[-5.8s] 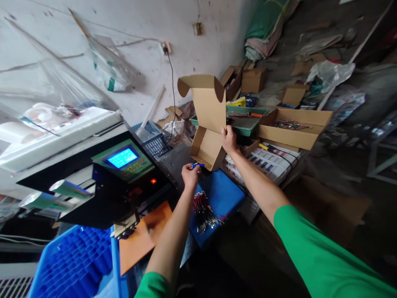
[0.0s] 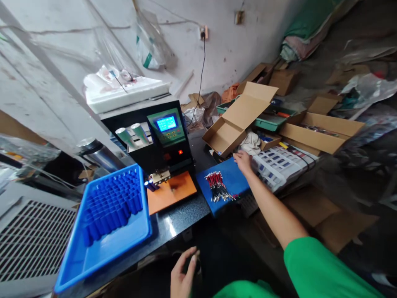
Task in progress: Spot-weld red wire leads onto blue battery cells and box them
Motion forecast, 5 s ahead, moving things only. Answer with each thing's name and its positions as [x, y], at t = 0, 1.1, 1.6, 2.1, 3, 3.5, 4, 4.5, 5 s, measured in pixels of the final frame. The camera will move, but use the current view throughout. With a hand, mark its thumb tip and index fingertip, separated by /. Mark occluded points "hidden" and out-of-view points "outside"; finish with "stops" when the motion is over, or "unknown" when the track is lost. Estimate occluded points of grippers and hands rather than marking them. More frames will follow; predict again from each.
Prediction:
blue battery cell: [152, 187] [152, 187] [152, 187] [152, 187] [152, 187] [152, 187] [152, 187] [152, 187] [144, 197]
red wire lead: hidden hidden [215, 172] [209, 178] [191, 200] [187, 201] [186, 206] [176, 213] [186, 195]
left hand: [197, 256]/[197, 249] [187, 269]/[186, 257] [192, 265]/[191, 255] [190, 250]/[189, 241] [185, 210]/[185, 205] [180, 214]/[182, 213] [182, 213]/[182, 210] [177, 214]/[178, 217] [153, 195]/[146, 189]

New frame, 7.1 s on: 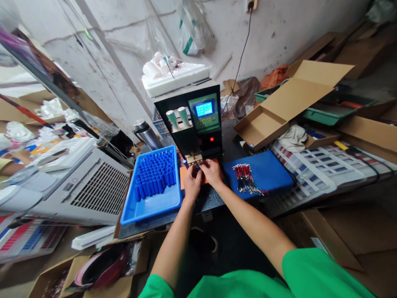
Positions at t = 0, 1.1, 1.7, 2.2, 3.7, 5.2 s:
blue battery cell: [195, 171] [195, 173] [194, 172] [200, 170] [203, 177] [196, 169]
left hand: [201, 170]/[199, 166] [200, 170]/[198, 165] [201, 171]/[199, 167] [203, 184]/[202, 183] [204, 180]/[203, 169] [199, 170]/[198, 167]
right hand: [200, 163]/[200, 165] [200, 166]/[202, 166] [201, 169]/[204, 171] [202, 168]/[206, 170] [208, 165]/[209, 168] [200, 164]/[201, 167]

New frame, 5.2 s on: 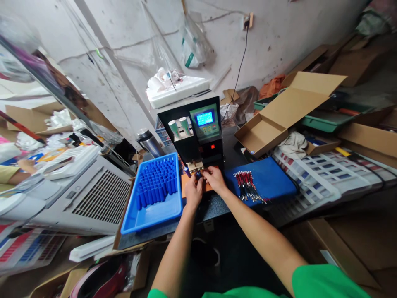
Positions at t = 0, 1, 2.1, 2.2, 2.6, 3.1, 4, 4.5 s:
blue battery cell: [198, 176] [197, 177] [197, 177] [198, 177] [198, 177] [199, 181] [204, 180] [223, 162]
red wire lead: [201, 172] hidden hidden hidden hidden [203, 181] hidden hidden
left hand: [201, 178]/[201, 174] [201, 178]/[200, 174] [201, 179]/[200, 174] [202, 178]/[200, 174] [201, 178]/[201, 176] [202, 181]/[202, 179] [203, 183]/[204, 176] [214, 183]/[211, 172]
right hand: [202, 171]/[203, 174] [200, 172]/[202, 175] [200, 173]/[202, 175] [200, 173]/[202, 175] [200, 173]/[202, 175] [204, 182]/[205, 181] [205, 183]/[202, 178] [220, 163]/[220, 160]

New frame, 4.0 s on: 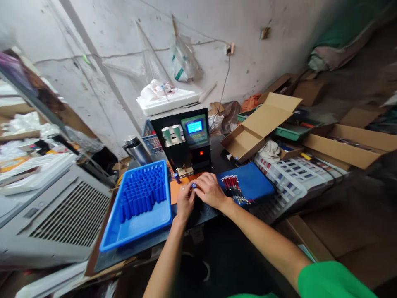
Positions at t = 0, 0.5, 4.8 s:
blue battery cell: [194, 185] [212, 168] hidden
left hand: [193, 189]/[194, 182] [204, 188]/[202, 177] [213, 223]/[210, 227]
right hand: [195, 188]/[193, 184] [209, 168]/[209, 165] unknown

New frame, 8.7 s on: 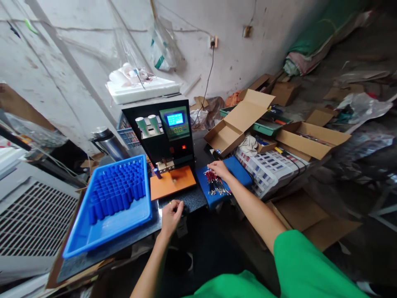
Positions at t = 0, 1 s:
left hand: [183, 202]/[182, 209] [200, 170]/[200, 173]

